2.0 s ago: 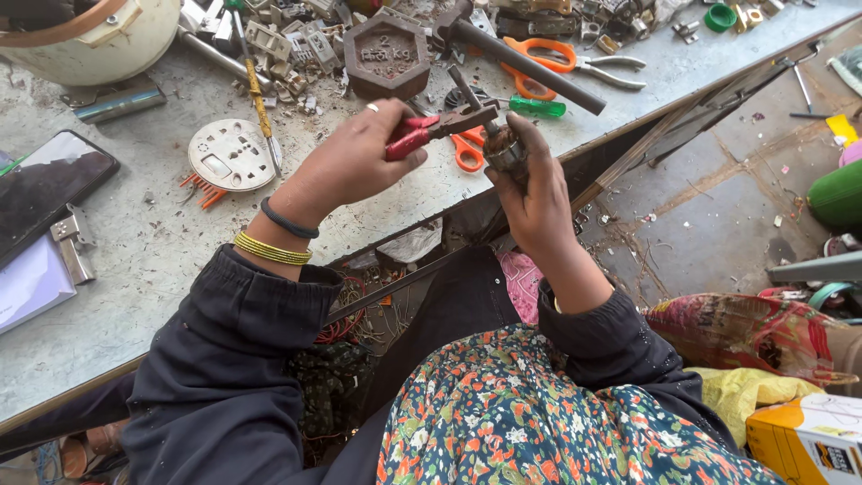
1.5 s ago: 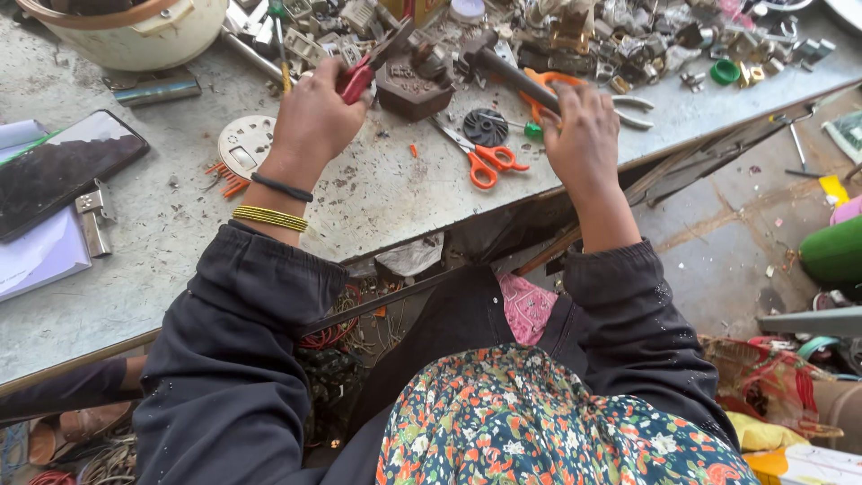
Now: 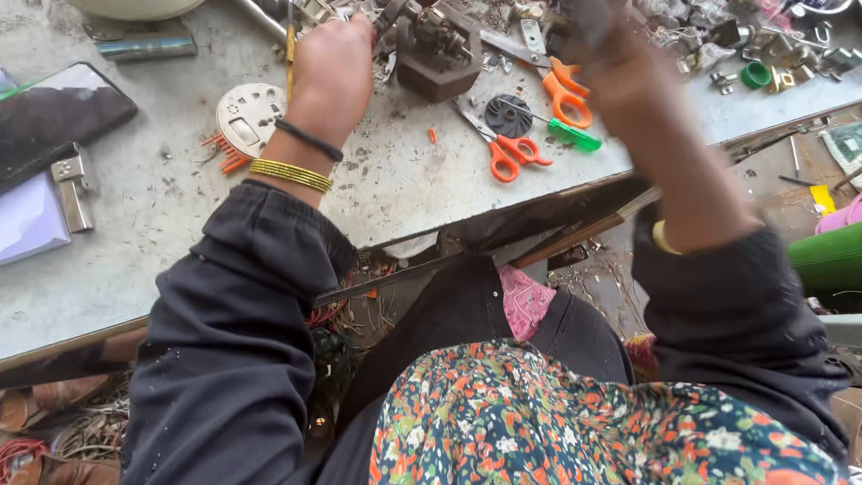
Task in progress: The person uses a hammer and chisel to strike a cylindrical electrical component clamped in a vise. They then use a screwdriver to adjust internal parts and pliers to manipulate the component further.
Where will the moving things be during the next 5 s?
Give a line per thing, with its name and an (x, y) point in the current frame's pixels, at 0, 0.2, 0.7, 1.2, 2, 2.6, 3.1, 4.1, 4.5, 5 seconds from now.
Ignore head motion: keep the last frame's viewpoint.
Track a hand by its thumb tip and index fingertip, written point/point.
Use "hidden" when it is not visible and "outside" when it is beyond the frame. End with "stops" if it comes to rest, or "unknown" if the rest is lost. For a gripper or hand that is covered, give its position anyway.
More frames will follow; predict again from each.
red-handled pliers: (377, 27) (378, 27) (380, 33) (382, 39) (368, 41) (361, 56) (364, 61) (364, 64) (361, 66) (349, 69)
metal hammer: (595, 24) (586, 42) (564, 84) (543, 125) (495, 72) (545, 67) (577, 63) (525, 60) (554, 102) (554, 102)
cylindrical motor rotor with shaft: (431, 30) (433, 33) (441, 29) (437, 30) (441, 39) (432, 48) (437, 47) (441, 51) (435, 55) (479, 35)
left hand: (359, 42)/(363, 42) (359, 38)/(363, 39) (361, 40)/(367, 30) (392, 58)/(363, 47) (340, 70)/(354, 36) (333, 71)/(343, 38) (358, 82)/(345, 56) (350, 79)/(348, 43) (353, 86)/(347, 55) (370, 112)/(344, 71)
right hand: (587, 64)/(589, 58) (591, 56)/(587, 35) (575, 70)/(586, 27) (545, 180)/(560, 122) (517, 100)/(529, 52) (543, 76)/(546, 60) (562, 87)/(577, 36) (521, 94)/(516, 47) (427, 65)/(424, 16) (465, 43)/(472, 3)

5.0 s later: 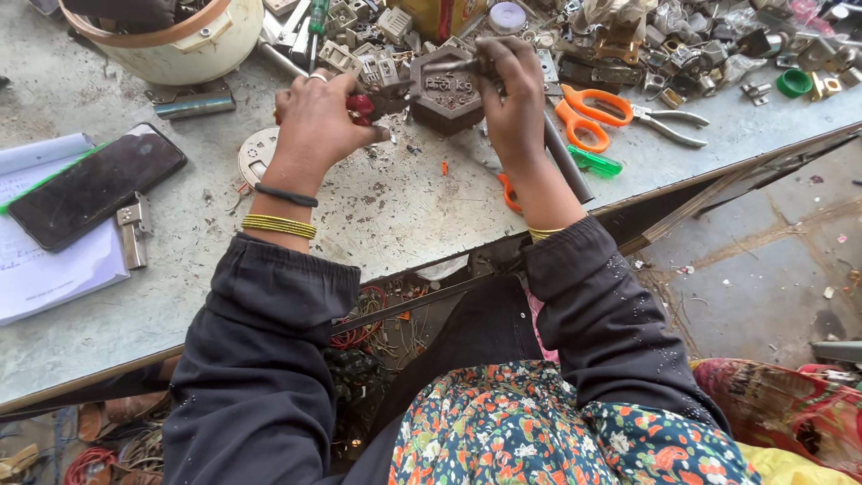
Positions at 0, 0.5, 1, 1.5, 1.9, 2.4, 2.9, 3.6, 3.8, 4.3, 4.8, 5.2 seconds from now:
red-handled pliers: (364, 104) (364, 103) (374, 95) (368, 95) (372, 112) (377, 109) (381, 106) (374, 97) (370, 91) (366, 94) (365, 89) (360, 90)
metal hammer: (555, 139) (555, 139) (555, 139) (555, 139) (555, 139) (555, 139) (555, 139) (555, 139) (555, 139) (541, 111) (519, 107) (498, 116)
cylindrical motor rotor with shaft: (482, 65) (467, 79) (461, 79) (461, 75) (460, 78) (458, 82) (453, 83) (454, 75) (449, 76) (444, 79) (440, 79) (435, 71)
left hand: (384, 141)/(360, 105) (372, 127)/(351, 94) (363, 97)/(365, 87) (377, 129)/(357, 85) (363, 131)/(349, 128) (368, 128)/(361, 119) (386, 111)/(373, 114) (388, 114)/(367, 121) (385, 106)/(365, 114) (379, 104)/(371, 116) (376, 104)/(375, 129) (367, 97)/(367, 122)
right hand: (469, 73)/(473, 36) (458, 88)/(453, 50) (451, 96)/(448, 50) (448, 95)/(445, 57) (444, 96)/(441, 60) (443, 97)/(447, 59) (439, 97)/(443, 59) (433, 88)/(447, 46) (434, 92)/(458, 36) (556, 135)/(566, 89) (544, 162)/(559, 111) (533, 154)/(537, 118)

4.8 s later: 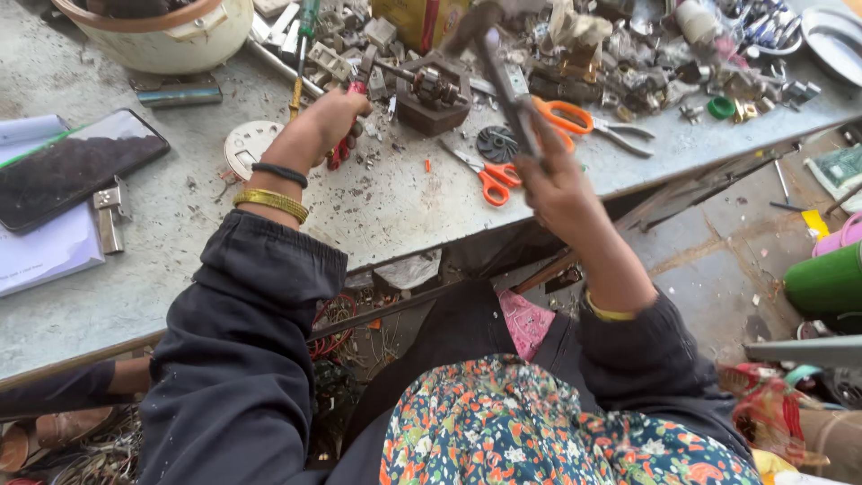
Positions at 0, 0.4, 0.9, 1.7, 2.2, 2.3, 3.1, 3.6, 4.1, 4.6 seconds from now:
red-handled pliers: (357, 92) (352, 92) (353, 85) (360, 80) (366, 76) (363, 78) (368, 101) (369, 91) hidden hidden
metal hammer: (509, 105) (490, 113) (494, 118) (491, 107) (487, 96) (513, 91) (468, 97) (584, 119) (659, 131) (599, 123)
left hand: (366, 106)/(365, 130) (359, 99)/(359, 123) (358, 104)/(337, 75) (361, 99)/(341, 103) (358, 99)/(342, 90) (357, 97)/(341, 88) (367, 112)/(350, 104) (362, 113)/(344, 110) (360, 102)/(353, 104) (356, 100)/(351, 109)
right hand: (528, 162)/(540, 115) (517, 154)/(520, 122) (501, 155)/(511, 108) (501, 159)/(509, 105) (511, 145)/(509, 106) (524, 137)/(521, 98) (491, 133)/(485, 85) (567, 152)/(598, 95) (596, 157)/(599, 121) (580, 166)/(572, 145)

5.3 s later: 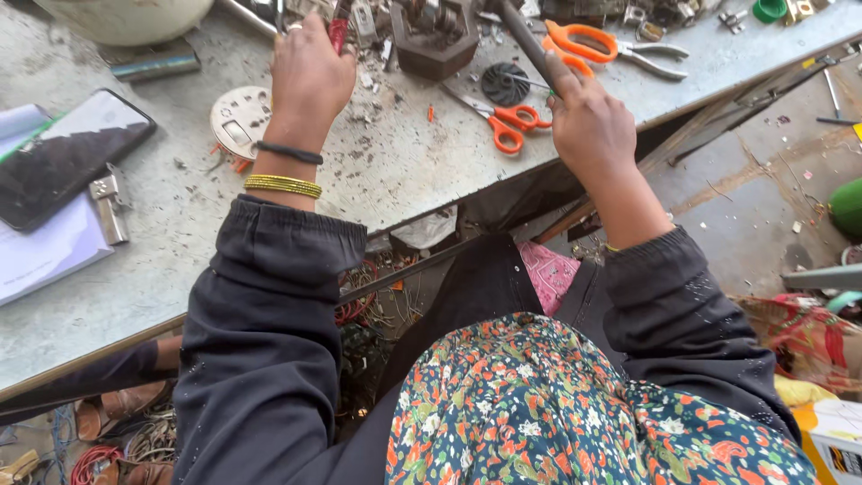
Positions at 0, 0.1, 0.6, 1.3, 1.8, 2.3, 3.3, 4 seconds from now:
red-handled pliers: (338, 30) (336, 26) (346, 27) (358, 28) (359, 28) (355, 30) (361, 34) (366, 39)
cylindrical motor rotor with shaft: (426, 13) (421, 10) (438, 32) (457, 45) (459, 47) (466, 39) (468, 42) (460, 49)
left hand: (346, 52)/(315, 23) (350, 43)/(316, 14) (370, 26)/(347, 11) (386, 24)/(368, 14) (392, 26)/(371, 25) (391, 25)/(371, 27) (396, 31)/(373, 29) (401, 34)/(377, 17)
right hand: (551, 97)/(553, 45) (544, 92)/(544, 44) (440, 80)/(467, 8) (471, 74)/(471, 37) (471, 75)/(468, 40) (460, 78)/(488, 22) (475, 73)/(488, 13) (448, 79)/(481, 14)

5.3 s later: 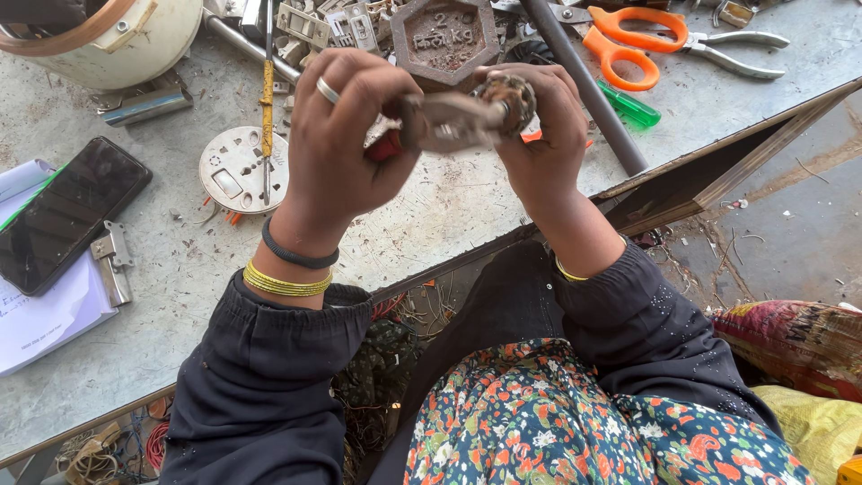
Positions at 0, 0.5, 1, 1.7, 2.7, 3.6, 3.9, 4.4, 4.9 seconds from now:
red-handled pliers: (411, 129) (313, 55) (367, 73) (363, 98) (364, 159) (586, 440) (588, 436) (599, 417) (585, 405)
cylindrical motor rotor with shaft: (506, 102) (472, 91) (458, 95) (420, 81) (428, 150) (675, 431) (692, 431) (719, 416) (645, 397)
left hand: (422, 111)/(405, 89) (346, 45)/(347, 36) (409, 80)/(404, 65) (374, 56)/(396, 67) (386, 146)/(387, 137) (628, 448)/(635, 428) (637, 458)/(641, 434) (636, 428)/(639, 405) (648, 434)/(635, 391)
right hand: (479, 114)/(500, 78) (474, 120)/(490, 70) (457, 134)/(481, 98) (479, 117)/(493, 99) (490, 176)/(489, 167) (611, 407)/(615, 381) (631, 388)/(636, 363) (626, 384)/(619, 370) (626, 391)/(606, 368)

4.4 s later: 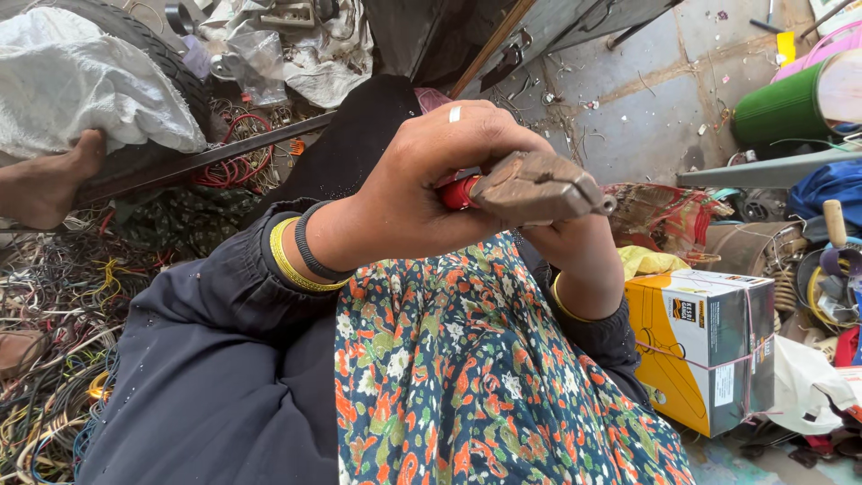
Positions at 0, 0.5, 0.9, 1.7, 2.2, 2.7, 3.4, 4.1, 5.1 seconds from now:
red-handled pliers: (480, 191) (466, 170) (449, 156) (450, 147) (449, 140) (438, 148) (411, 81) (421, 86) (461, 136)
cylindrical motor rotor with shaft: (601, 205) (530, 189) (512, 190) (519, 184) (517, 176) (518, 169) (519, 134) (509, 125) (596, 131)
left hand: (519, 207)/(532, 160) (534, 206)/(531, 135) (531, 208)/(521, 141) (524, 190)/(516, 131) (510, 158)/(512, 111) (504, 158)/(509, 115) (468, 80)/(479, 59) (459, 77)/(477, 50) (473, 168)/(473, 38)
right hand: (504, 208)/(500, 188) (504, 211)/(488, 179) (511, 219)/(506, 207) (506, 217)/(505, 207) (495, 212)/(508, 190) (497, 193)/(520, 184) (536, 188)/(573, 171) (512, 189)/(556, 156) (628, 173)/(662, 151)

